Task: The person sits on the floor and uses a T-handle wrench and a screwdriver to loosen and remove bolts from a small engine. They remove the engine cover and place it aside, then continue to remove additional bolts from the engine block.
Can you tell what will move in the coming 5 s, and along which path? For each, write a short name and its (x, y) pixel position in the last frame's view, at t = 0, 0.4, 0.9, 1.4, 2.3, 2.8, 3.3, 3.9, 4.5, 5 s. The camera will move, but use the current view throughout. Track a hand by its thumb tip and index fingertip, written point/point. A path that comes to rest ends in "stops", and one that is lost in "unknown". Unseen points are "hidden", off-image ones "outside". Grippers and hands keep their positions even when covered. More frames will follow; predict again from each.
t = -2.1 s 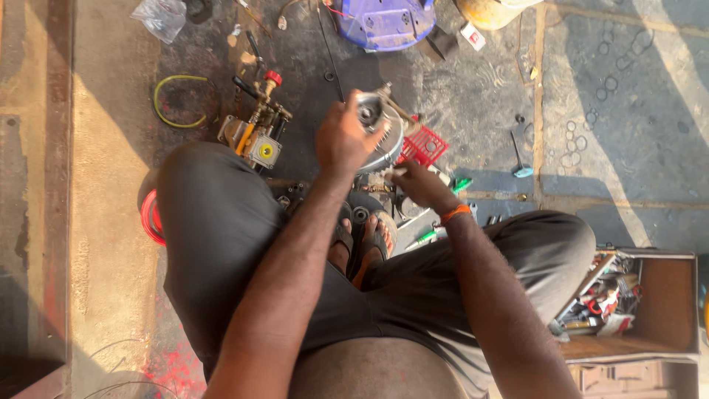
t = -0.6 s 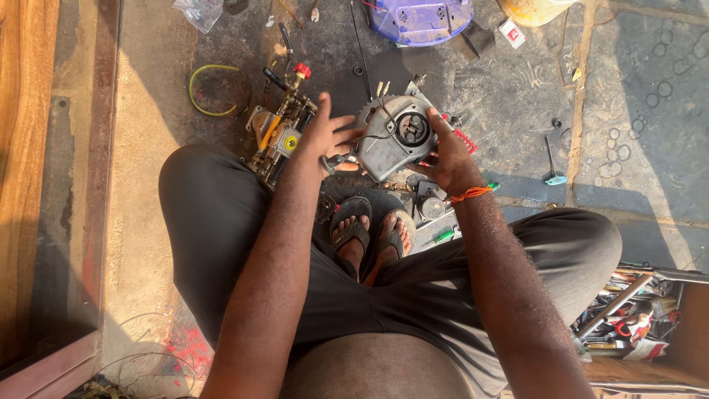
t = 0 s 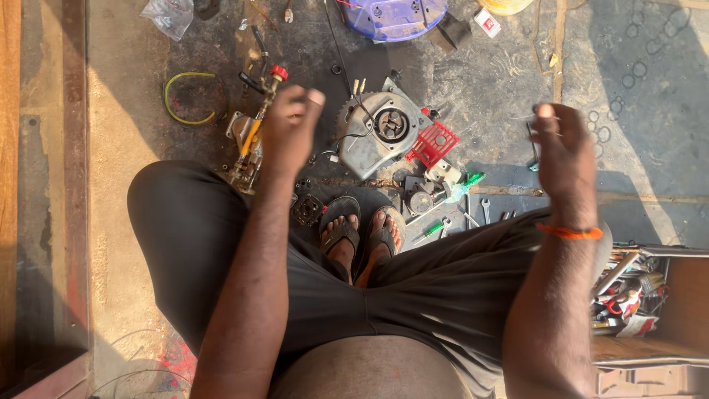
long steel T-handle wrench: hidden hidden (494, 265) (494, 265) (494, 265) (496, 266) (494, 308) (686, 226) (489, 132) (467, 136)
left hand: (321, 99)/(302, 89) (363, 134)/(346, 108) (315, 130)/(312, 131) (291, 110)/(285, 104) (269, 124)/(258, 117) (259, 122)/(247, 114) (259, 119)/(248, 114) (289, 122)/(277, 118) (386, 180)/(346, 113) (382, 178)/(342, 114)
right hand: (538, 112)/(546, 111) (572, 232)/(586, 204) (514, 265)/(508, 262) (454, 262)/(460, 265) (465, 300)/(460, 293) (467, 311)/(464, 293) (495, 309)/(495, 309) outside/(701, 215) (591, 78)/(549, 122) (532, 85)/(504, 116)

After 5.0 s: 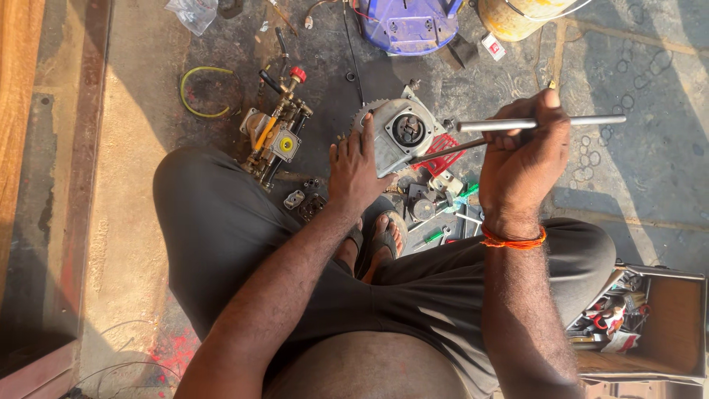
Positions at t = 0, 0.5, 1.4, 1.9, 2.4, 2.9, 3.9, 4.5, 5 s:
long steel T-handle wrench: (487, 140) (539, 100) (500, 99) (507, 87) (508, 90) (493, 89) (513, 82) (500, 52) (490, 40)
right hand: (557, 93)/(528, 120) (672, 54)/(607, 70) (586, 44)/(556, 43) (567, 35)/(559, 8) (551, 44)/(520, 23) (577, 9)/(561, 8) (581, 65)/(573, 23) outside/(549, 9) outside

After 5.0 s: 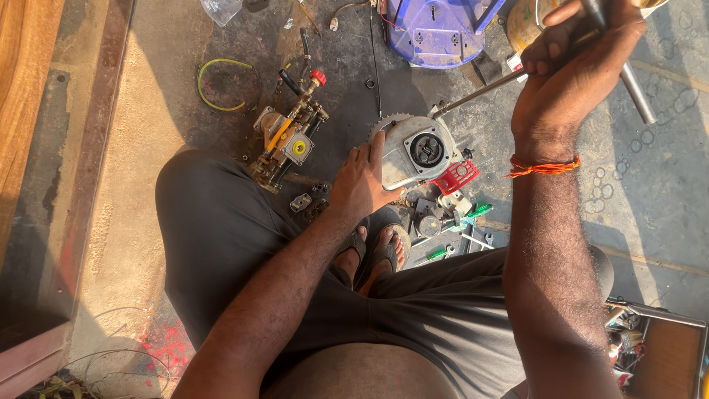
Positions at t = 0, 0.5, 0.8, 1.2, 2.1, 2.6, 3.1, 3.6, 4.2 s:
long steel T-handle wrench: (515, 75) (517, 68) (509, 72) (509, 61) (495, 75) (556, 71) (639, 267) (489, 315) hidden
left hand: (399, 192)/(377, 130) (398, 192)/(378, 130) (400, 196)/(376, 133) (402, 194)/(376, 135) (397, 194)/(379, 129) (396, 194)/(378, 130) (403, 195)/(371, 133) (301, 141)/(262, 97) (260, 235)/(181, 208)
right hand: (631, 19)/(560, 42) (616, 1)/(591, 14) (615, 5)/(588, 31) outside/(569, 22) outside outside/(651, 7) outside/(679, 228) (510, 273)/(495, 284) (529, 265)/(495, 246)

